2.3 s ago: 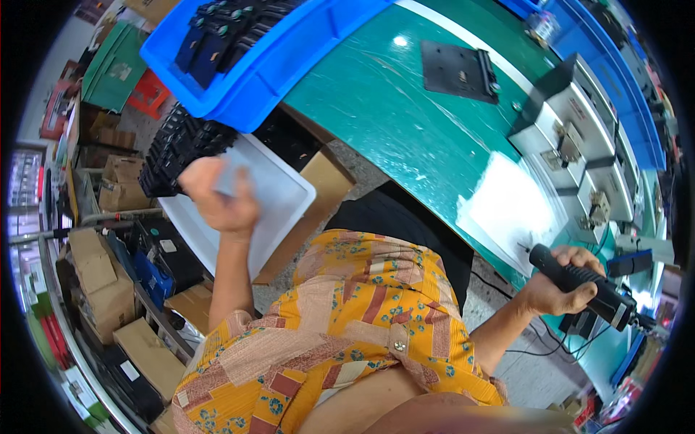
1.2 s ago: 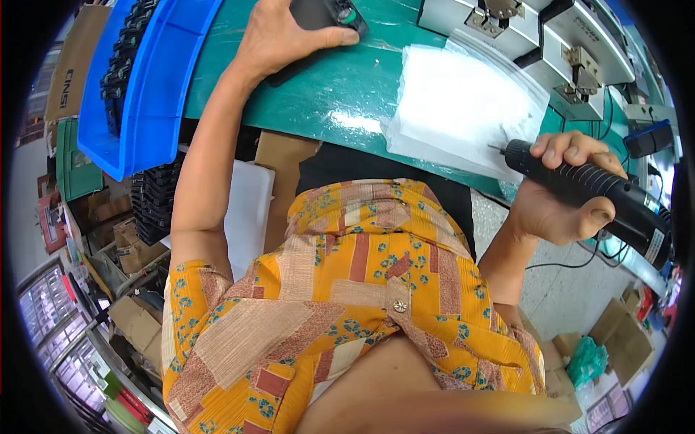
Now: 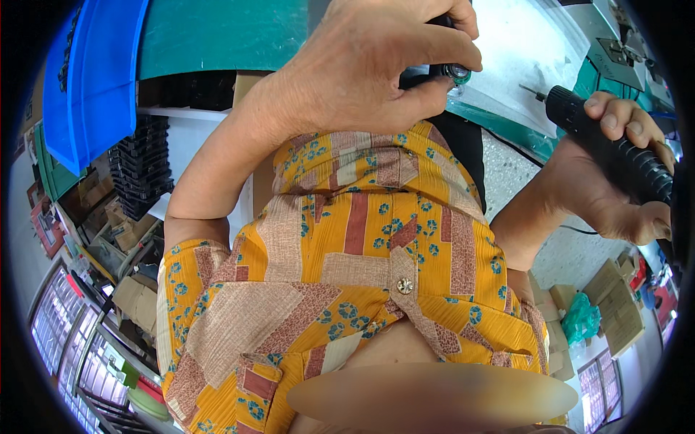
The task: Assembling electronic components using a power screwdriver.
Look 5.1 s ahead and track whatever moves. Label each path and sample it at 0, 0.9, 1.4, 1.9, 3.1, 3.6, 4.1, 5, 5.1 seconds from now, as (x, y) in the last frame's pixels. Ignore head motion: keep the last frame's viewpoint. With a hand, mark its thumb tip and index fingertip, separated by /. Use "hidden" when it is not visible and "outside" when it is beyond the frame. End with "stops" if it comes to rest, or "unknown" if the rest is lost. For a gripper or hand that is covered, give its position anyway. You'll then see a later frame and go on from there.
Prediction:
black plastic plate with small round circuit board: (407, 43) (408, 49) (407, 41) (408, 38) (406, 43) (396, 44) (396, 45) (394, 50) (395, 50)
left hand: (439, 68)/(469, 62) (436, 71)/(462, 56) (440, 69)/(447, 41) (426, 49)/(426, 49) (443, 67)/(459, 47) (442, 69)/(448, 52) (445, 63)/(450, 54) (435, 56)/(449, 61) (436, 58)/(452, 64)
right hand: (655, 248)/(651, 151) (645, 269)/(651, 157) (649, 270)/(653, 153) (647, 268)/(653, 153) (645, 285)/(657, 156) (645, 289)/(658, 161) (659, 271)/(663, 159) (654, 272)/(657, 149) (655, 273)/(658, 152)

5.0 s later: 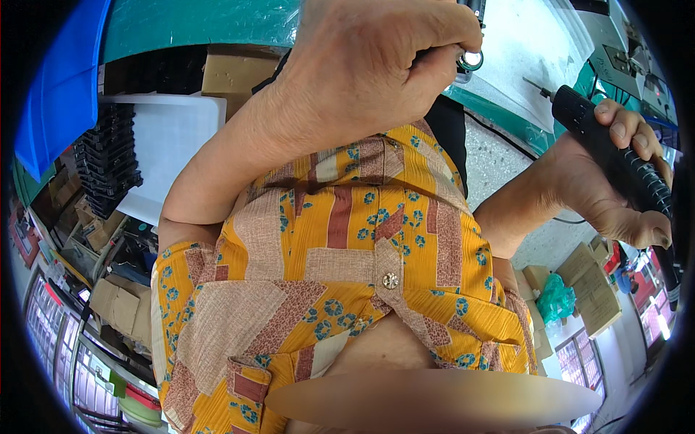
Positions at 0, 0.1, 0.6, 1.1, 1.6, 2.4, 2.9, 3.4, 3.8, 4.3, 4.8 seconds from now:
black electric screwdriver: (616, 154) (615, 154) (614, 152) (613, 152) (613, 158) (644, 202) hidden hidden hidden hidden hidden
black plastic plate with small round circuit board: (415, 27) (415, 27) (421, 29) (422, 30) (413, 16) (388, 5) outside outside (395, 6) stops
left hand: (445, 39)/(463, 47) (444, 41)/(466, 50) (462, 48)/(468, 47) (464, 47)/(454, 45) (405, 60)/(434, 55) (423, 83)/(442, 66) (420, 82)/(455, 65) (428, 79)/(452, 67) (429, 83)/(463, 73) (442, 89)/(461, 76) (439, 86)/(462, 76)
right hand: (644, 272)/(654, 159) (644, 273)/(654, 161) (644, 274)/(654, 162) (648, 261)/(655, 162) (638, 283)/(655, 176) (636, 280)/(665, 178) unknown

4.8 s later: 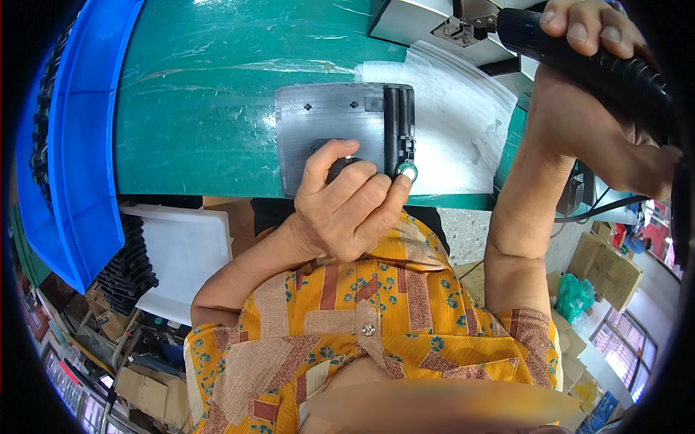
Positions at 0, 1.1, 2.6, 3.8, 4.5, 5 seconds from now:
black plastic plate with small round circuit board: (345, 137) (345, 142) (349, 154) (350, 147) stops
left hand: (391, 191)/(404, 182) (406, 175)/(410, 170) (397, 163)/(402, 169) (410, 174)/(410, 177) (413, 171)/(410, 176) (413, 181)/(408, 186)

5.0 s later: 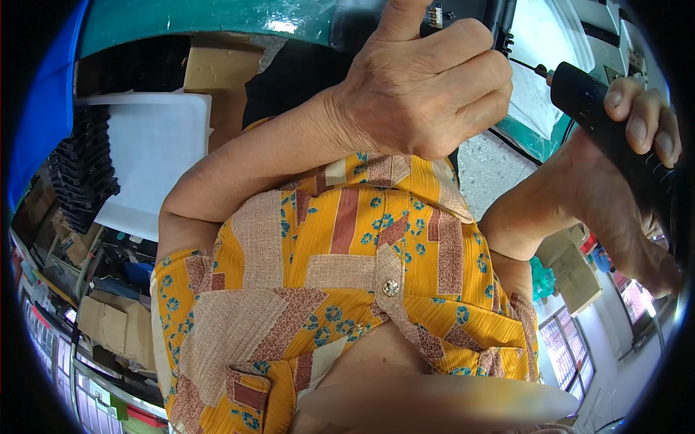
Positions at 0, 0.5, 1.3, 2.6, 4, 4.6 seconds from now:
black electric screwdriver: (619, 136) (624, 140) (655, 222) hidden (606, 154) (603, 153)
left hand: (495, 86)/(489, 89) (492, 88)/(485, 90) (464, 94)/(472, 89) (483, 94)/(494, 99) (488, 73)/(505, 53) (483, 61)/(497, 47)

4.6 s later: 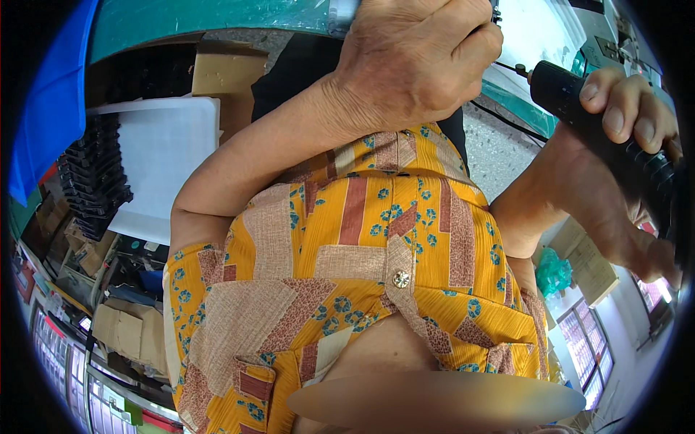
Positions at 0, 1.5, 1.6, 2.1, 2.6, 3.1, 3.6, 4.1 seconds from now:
black electric screwdriver: (608, 125) (613, 225) (614, 227) (618, 236) (614, 183) (610, 133) (605, 144) (616, 172)
black plastic plate with small round circuit board: (415, 11) outside outside outside outside (414, 4) outside outside
left hand: (483, 45)/(494, 30) (461, 32)/(465, 20) (459, 34)/(463, 20) (457, 24)/(455, 27) (454, 48)/(472, 29) (449, 35)/(481, 18) outside outside

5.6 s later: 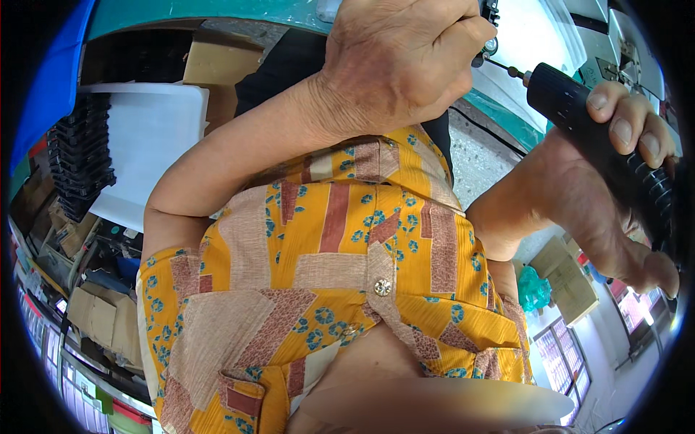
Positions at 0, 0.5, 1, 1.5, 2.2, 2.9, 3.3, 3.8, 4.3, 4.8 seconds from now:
black electric screwdriver: (604, 139) (606, 138) (612, 120) (622, 150) (617, 142) (644, 165) (640, 164) (651, 168) (634, 168) (603, 143)
black plastic plate with small round circuit board: (418, 13) (419, 14) (420, 19) (422, 4) (410, 3) outside outside outside outside outside
left hand: (460, 37)/(485, 18) (458, 35)/(479, 16) (474, 43)/(493, 27) (464, 36)/(482, 20) (464, 47)/(480, 22) (422, 45)/(456, 26) (417, 35)/(453, 19) (418, 34)/(455, 18) (426, 35)/(464, 23) (444, 29)/(464, 13)

